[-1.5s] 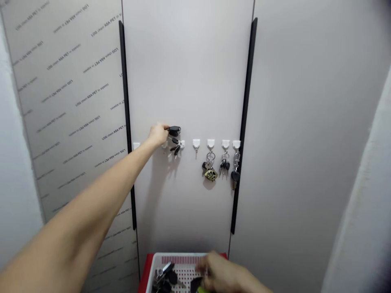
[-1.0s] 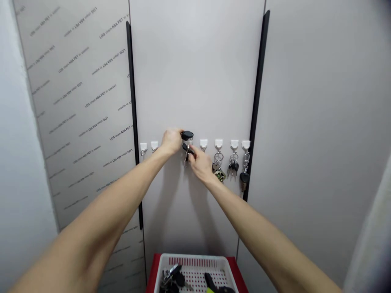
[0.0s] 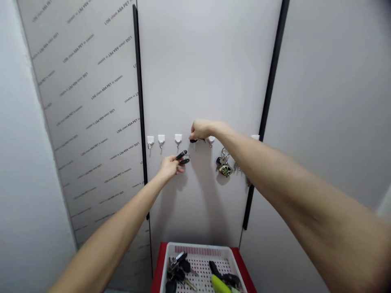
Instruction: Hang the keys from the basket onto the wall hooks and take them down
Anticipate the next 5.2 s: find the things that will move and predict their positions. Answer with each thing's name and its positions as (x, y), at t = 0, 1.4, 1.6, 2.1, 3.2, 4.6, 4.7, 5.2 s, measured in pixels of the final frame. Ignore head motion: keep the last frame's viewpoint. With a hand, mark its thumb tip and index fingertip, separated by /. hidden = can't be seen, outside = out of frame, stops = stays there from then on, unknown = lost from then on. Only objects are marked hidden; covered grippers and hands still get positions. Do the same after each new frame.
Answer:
black keys on a carabiner: (254, 170) (254, 170) (254, 170) (254, 170) (251, 169) (205, 245) (199, 263) hidden
bunch of large black-headed keys: (182, 158) (186, 270) hidden hidden hidden hidden hidden hidden
bunch of small black-headed keys: (243, 161) (243, 161) (243, 161) (249, 137) (255, 159) (201, 226) (195, 249) hidden
keys with a round brass ornament: (224, 166) (224, 166) (224, 166) (238, 142) (245, 139) (180, 268) (177, 276) (176, 285)
left hand: (180, 162)/(185, 160) (184, 246)/(188, 235) (213, 193)/(206, 183) (235, 142)/(235, 144) (236, 132)/(235, 131) (178, 260)/(182, 257) (175, 259)/(181, 253) (188, 271)/(190, 271)
right hand: (191, 138)/(195, 139) (205, 225)/(200, 223) (243, 167)/(245, 160) (255, 136)/(252, 137) (259, 159)/(259, 159) (205, 231)/(206, 226) (197, 251)/(197, 246) outside

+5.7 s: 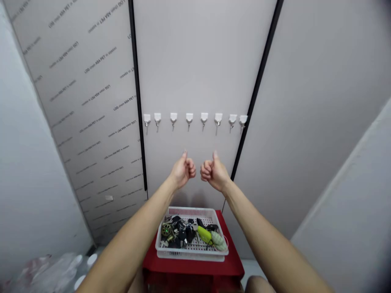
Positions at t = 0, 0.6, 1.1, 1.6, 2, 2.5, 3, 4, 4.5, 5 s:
black keys on a carabiner: hidden hidden hidden hidden hidden hidden (186, 203) (241, 142) (238, 149) (238, 149)
left hand: (185, 152)/(189, 169) (188, 156)/(189, 176) (185, 193)/(183, 202) (174, 232)/(173, 225) (174, 226)/(175, 219) (170, 218)/(174, 214) (186, 197)/(183, 194) (241, 149)/(242, 140) (182, 200)/(185, 195) (175, 225)/(175, 217)
right hand: (214, 153)/(211, 171) (210, 158)/(208, 177) (187, 193)/(190, 207) (180, 229)/(179, 224) (185, 227)/(184, 229) (181, 217)/(176, 215) (186, 191)/(188, 186) (243, 130)/(244, 129) (200, 193)/(197, 191) (183, 226)/(180, 222)

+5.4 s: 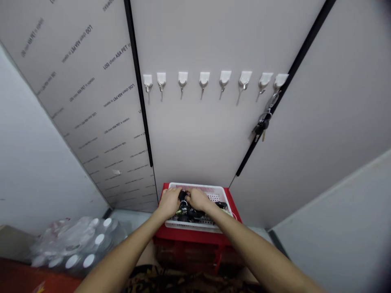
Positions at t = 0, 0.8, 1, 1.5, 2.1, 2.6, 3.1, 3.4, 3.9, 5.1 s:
bunch of large black-headed keys: hidden (188, 195) (194, 188) (216, 165) (262, 104) (256, 108) stops
black-headed keys on a wide ring: hidden hidden hidden hidden hidden hidden hidden hidden (199, 204) (233, 124)
left hand: (178, 201)/(183, 191) (184, 192)/(186, 188) (191, 180)/(192, 185) (221, 156)/(218, 159) (262, 106)/(267, 100) (231, 137)/(234, 130) (183, 206)/(189, 203) (185, 210)/(189, 206) (195, 196)/(198, 198) (241, 124)/(245, 116)
right hand: (187, 199)/(184, 196) (188, 190)/(186, 188) (196, 182)/(193, 182) (224, 155)/(224, 160) (279, 88)/(275, 92) (266, 111)/(263, 107) (200, 208)/(195, 207) (197, 220)/(194, 212) (202, 190)/(202, 194) (253, 108)/(249, 111)

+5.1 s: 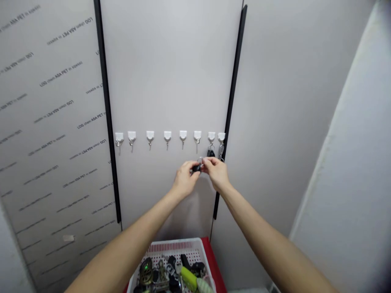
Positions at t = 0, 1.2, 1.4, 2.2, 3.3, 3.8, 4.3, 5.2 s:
black-headed keys on a wide ring: (198, 167) (198, 153) stops
lanyard keychain with neon tag and bow: (192, 278) (192, 278) (193, 281) (191, 280) (180, 189) (174, 191) stops
bunch of small black-headed keys: hidden hidden hidden hidden hidden hidden (168, 276) (168, 246)
left hand: (197, 173)/(199, 166) (177, 277)/(184, 267) (182, 288)/(187, 268) (182, 286)/(183, 281) (181, 150)/(183, 154) (179, 181)/(179, 178) (160, 271)/(165, 264) (163, 255)/(166, 246)
right hand: (203, 160)/(202, 161) (192, 277)/(190, 265) outside/(191, 263) (193, 267)/(187, 259) (185, 160)/(182, 154) (189, 173)/(188, 165) (173, 270)/(171, 266) (170, 235)/(170, 242)

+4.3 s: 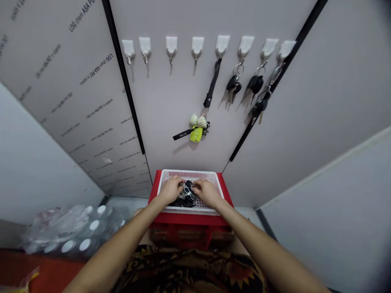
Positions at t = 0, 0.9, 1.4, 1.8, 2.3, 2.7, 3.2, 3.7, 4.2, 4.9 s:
bunch of small black-headed keys: (188, 190) (190, 172) (190, 121) (194, 65) (192, 79) stops
keys on a long silver clasp: hidden hidden hidden hidden hidden hidden (186, 193) (186, 186) (178, 135) (171, 95)
left hand: (182, 187)/(186, 184) (187, 177)/(188, 172) (184, 124)/(185, 119) (187, 69)/(189, 63) (179, 129)/(181, 123) (176, 194)/(180, 191) (178, 194)/(180, 191) (182, 185)/(188, 181) (178, 131)/(182, 138) (168, 88)/(171, 91)
right hand: (193, 188)/(191, 185) (193, 164)/(193, 169) (194, 109)/(192, 117) (199, 47)/(196, 58) (200, 110)/(194, 109) (190, 193)/(188, 191) (192, 198)/(188, 190) (188, 178)/(188, 178) (176, 118)/(179, 116) (173, 71)/(170, 67)

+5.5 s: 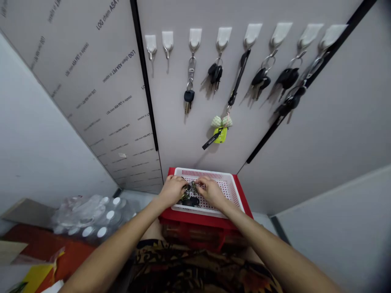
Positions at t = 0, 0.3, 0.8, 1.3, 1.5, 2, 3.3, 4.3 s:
keys with a round brass ornament: (186, 190) (189, 190) (191, 180) (194, 176) (197, 174) (197, 179) (167, 82) (168, 89)
keys with a black fob: (191, 201) (191, 201) (191, 201) (191, 201) (191, 201) (191, 201) (191, 201) (195, 192)
left hand: (185, 190)/(189, 185) (185, 186)/(185, 185) (185, 171)/(189, 173) (183, 163)/(187, 163) (181, 168)/(184, 165) (196, 165)/(198, 162) (166, 97)/(166, 92) (195, 192)/(196, 189)
right hand: (198, 186)/(194, 185) (191, 191)/(188, 185) (198, 185)/(191, 177) (197, 177)/(197, 180) (201, 168)/(200, 173) (199, 163)/(193, 167) (175, 89)/(171, 82) (196, 183)/(199, 185)

